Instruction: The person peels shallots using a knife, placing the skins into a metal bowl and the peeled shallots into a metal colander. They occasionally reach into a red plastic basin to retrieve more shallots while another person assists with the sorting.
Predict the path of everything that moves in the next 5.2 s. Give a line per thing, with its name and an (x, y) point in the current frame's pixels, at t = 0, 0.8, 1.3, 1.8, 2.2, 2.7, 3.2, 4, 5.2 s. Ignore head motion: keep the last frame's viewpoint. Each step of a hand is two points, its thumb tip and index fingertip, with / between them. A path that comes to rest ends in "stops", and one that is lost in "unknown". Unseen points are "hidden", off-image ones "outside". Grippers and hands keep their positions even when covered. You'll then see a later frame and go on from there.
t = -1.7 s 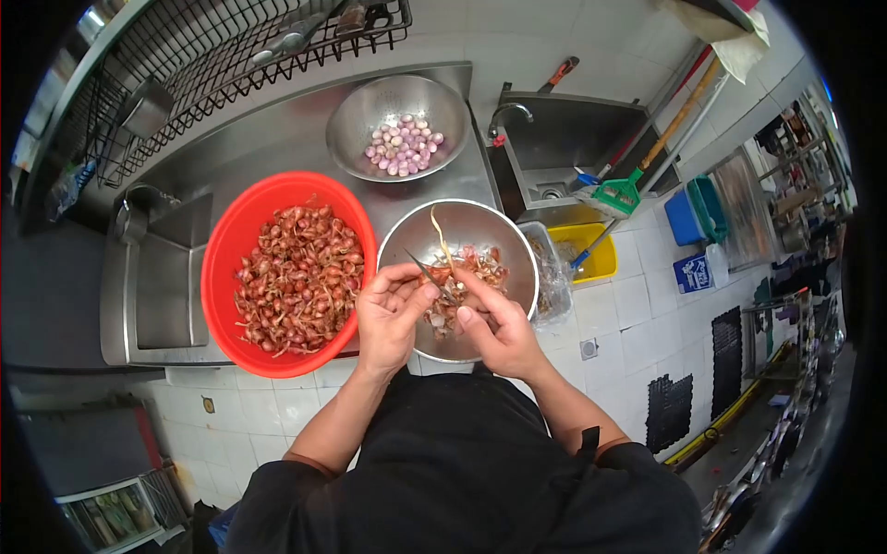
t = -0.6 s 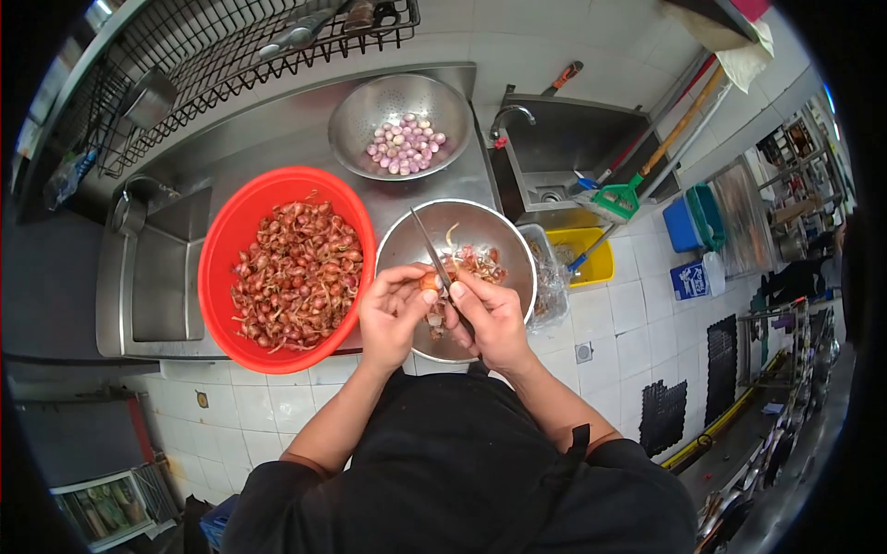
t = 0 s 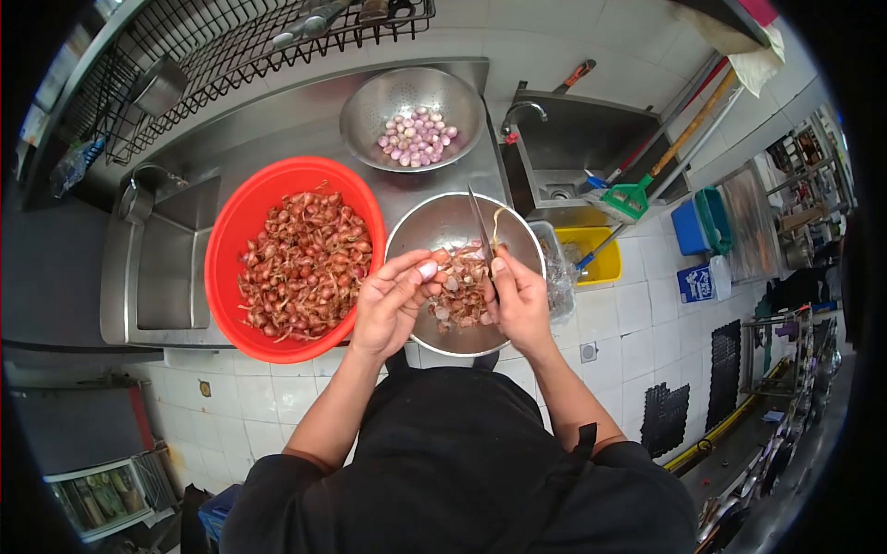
black-handled paring knife: (488, 252) (435, 277) (469, 259) (442, 290) (447, 264) (430, 291) (447, 258) (439, 295) (442, 295)
left hand: (415, 270)/(426, 249) (423, 274)/(414, 253) (407, 268)/(416, 245) (430, 281)/(425, 252) (426, 282)/(423, 252) (422, 283)/(407, 259) (417, 284)/(417, 255) (425, 284)/(425, 256) (423, 279)/(434, 265)
right hand: (496, 258)/(482, 245) (442, 293)/(438, 256) (476, 270)/(466, 253) (458, 303)/(451, 261) (463, 286)/(451, 260) (443, 307)/(434, 268) (464, 286)/(453, 256) (453, 307)/(440, 269) (454, 309)/(446, 265)

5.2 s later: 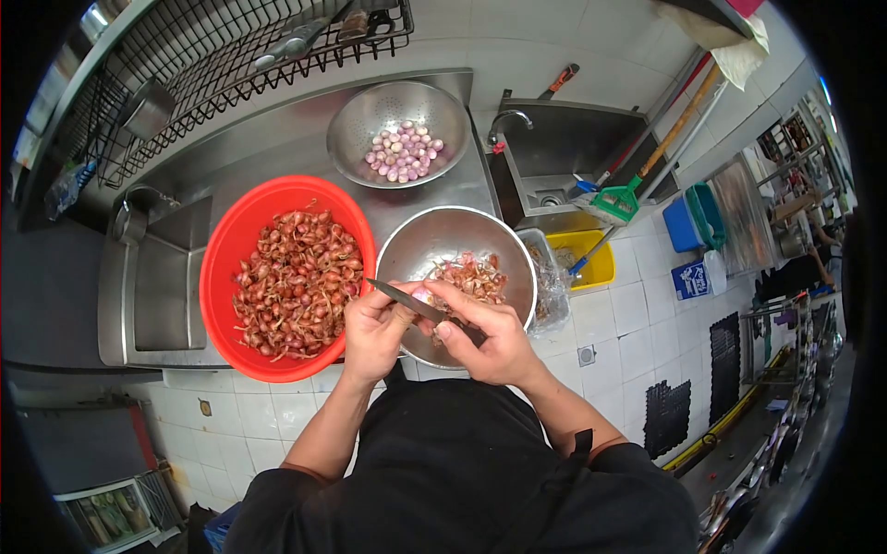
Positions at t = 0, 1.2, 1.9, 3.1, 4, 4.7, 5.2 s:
black-handled paring knife: (431, 312) (426, 292) (427, 291) (425, 293) (455, 277) (471, 291) (479, 290)
small shallot: (421, 296) (417, 305) (415, 299) (410, 300) (414, 291) (380, 162) hidden
left hand: (412, 296)/(423, 281) (418, 311)/(413, 280) (411, 300)/(408, 268) (404, 299)/(405, 275) (400, 292)/(408, 266) (378, 158)/(376, 159) (353, 261)/(346, 255)
right hand: (443, 325)/(434, 281) (445, 319)/(430, 288) (449, 312)/(433, 284) (444, 314)/(427, 291) (463, 294)/(449, 270) (473, 295)/(460, 295) (490, 302)/(489, 303)

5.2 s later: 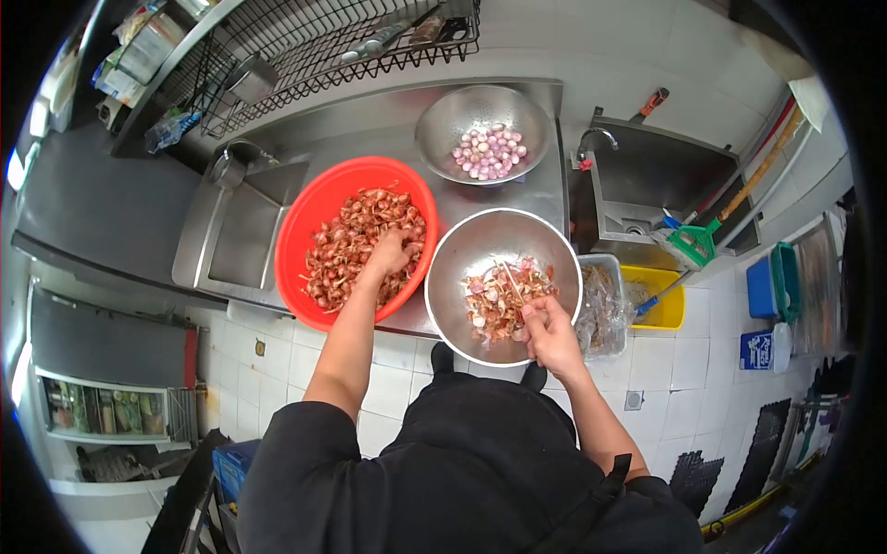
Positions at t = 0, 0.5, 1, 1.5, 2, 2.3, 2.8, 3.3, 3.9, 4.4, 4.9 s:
black-handled paring knife: (517, 292) (491, 285) (463, 260) (464, 264) (523, 264) (504, 282) (464, 281) (462, 276) (481, 284) (482, 294) (455, 297)
small shallot: (406, 245) (448, 259) (461, 269) (461, 272) (441, 266) (444, 268) (460, 279) (465, 285) (458, 282) (443, 278) (445, 275)
left hand: (419, 243)/(415, 236) (437, 263)/(437, 246) (458, 277)/(447, 261) (460, 273)/(462, 255) (424, 256)/(445, 243) (439, 271)/(443, 253) (451, 276)/(452, 264) (459, 288)/(454, 268) (439, 277)/(457, 261) (432, 275)/(451, 262) (435, 274)/(450, 257)
right hand: (524, 305)/(525, 307) (503, 300)/(502, 277) (474, 278)/(470, 256) (474, 277)/(469, 259) (522, 275)/(520, 259) (499, 300)/(509, 268) (472, 304)/(480, 266) (471, 297)/(471, 272) (486, 286)/(477, 273) (481, 303)/(484, 279) (464, 316)/(473, 291)

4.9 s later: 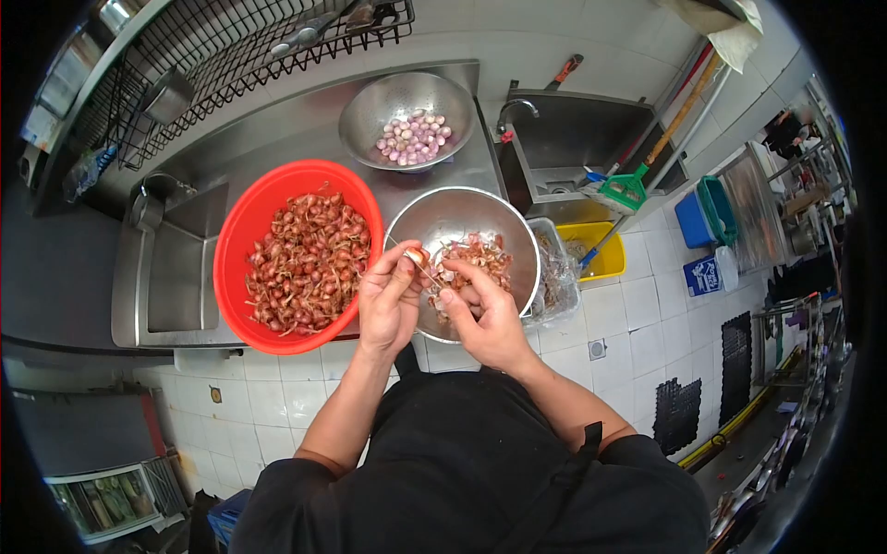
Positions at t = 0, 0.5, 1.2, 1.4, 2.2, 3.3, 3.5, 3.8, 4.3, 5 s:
black-handled paring knife: (431, 277) (429, 276) (424, 270) (426, 258) (424, 280) (426, 270) (427, 260) (429, 259) (456, 237) (471, 270)
small shallot: (414, 258) (415, 258) (409, 262) (411, 267) (410, 263) (409, 265) (407, 267) (402, 267) (414, 262) (391, 145)
left hand: (405, 258)/(415, 239) (406, 264)/(413, 241) (404, 265)/(414, 242) (405, 268)/(415, 244) (416, 274)/(409, 244) (416, 275)/(410, 243) (410, 276)/(407, 244) (410, 270)/(411, 240) (400, 256)/(412, 237) (371, 142)/(381, 144)
right hand: (446, 294)/(446, 267) (445, 290)/(436, 254) (439, 283)/(428, 254) (448, 274)/(433, 250) (439, 295)/(430, 256) (439, 284)/(424, 250) (442, 281)/(428, 251) (441, 272)/(430, 241) (470, 260)/(462, 239) (476, 274)/(475, 267)

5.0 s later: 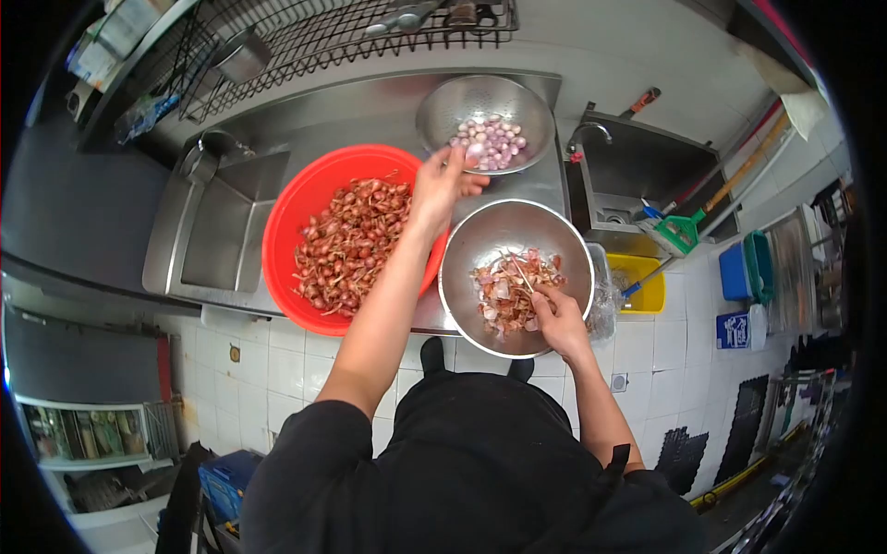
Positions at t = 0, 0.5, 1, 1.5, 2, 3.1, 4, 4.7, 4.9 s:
black-handled paring knife: (529, 287) (519, 282) (459, 270) (527, 274) (542, 271) (500, 254) (496, 270) stops
small shallot: hidden (390, 233) (452, 258) (506, 267) (496, 265) (487, 261) (482, 266) stops
left hand: (457, 143)/(464, 146) (393, 240)/(399, 224) (449, 265)/(449, 248) (504, 273)/(500, 253) (486, 262)/(488, 248) (479, 258)/(486, 236) (484, 273)/(487, 248) (474, 274)/(485, 249) (475, 270)/(486, 247)
right hand: (534, 292)/(533, 285) (519, 285)/(521, 277) (464, 281)/(470, 256) (537, 267)/(515, 258) (550, 282)/(540, 277) (513, 270)/(500, 255) (508, 286)/(503, 251) (513, 289)/(500, 266) (511, 287)/(499, 262)

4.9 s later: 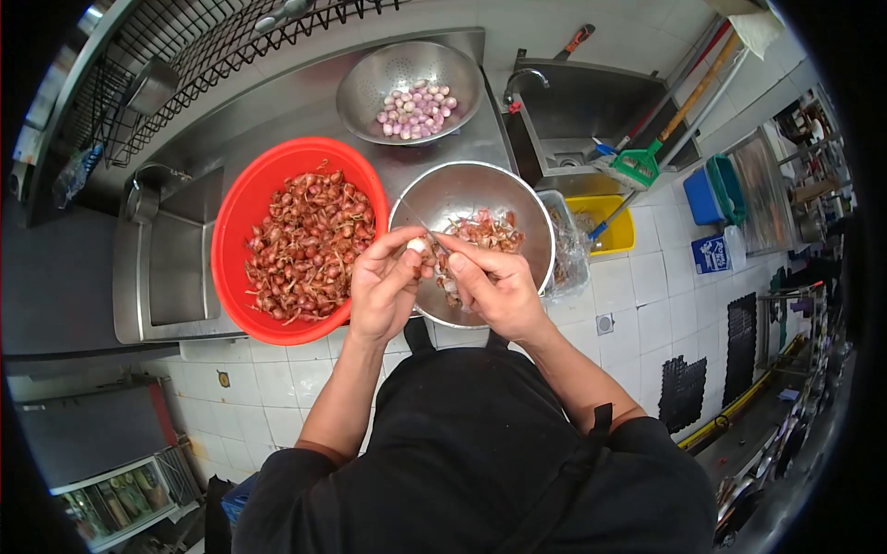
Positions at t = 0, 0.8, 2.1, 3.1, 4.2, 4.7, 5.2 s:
black-handled paring knife: (434, 241) (435, 249) (436, 235) (431, 265) (429, 264) (432, 249) (456, 228)
left hand: (411, 251)/(418, 223) (409, 255)/(409, 229) (401, 243)/(406, 216) (416, 258)/(405, 228) (415, 256)/(408, 226) (416, 254)/(410, 224) (402, 233)/(415, 215)
right hand: (454, 261)/(436, 236) (452, 275)/(436, 246) (453, 253)/(444, 224) (448, 276)/(434, 233) (444, 282)/(431, 248) (448, 266)/(435, 232) (466, 244)/(458, 215)

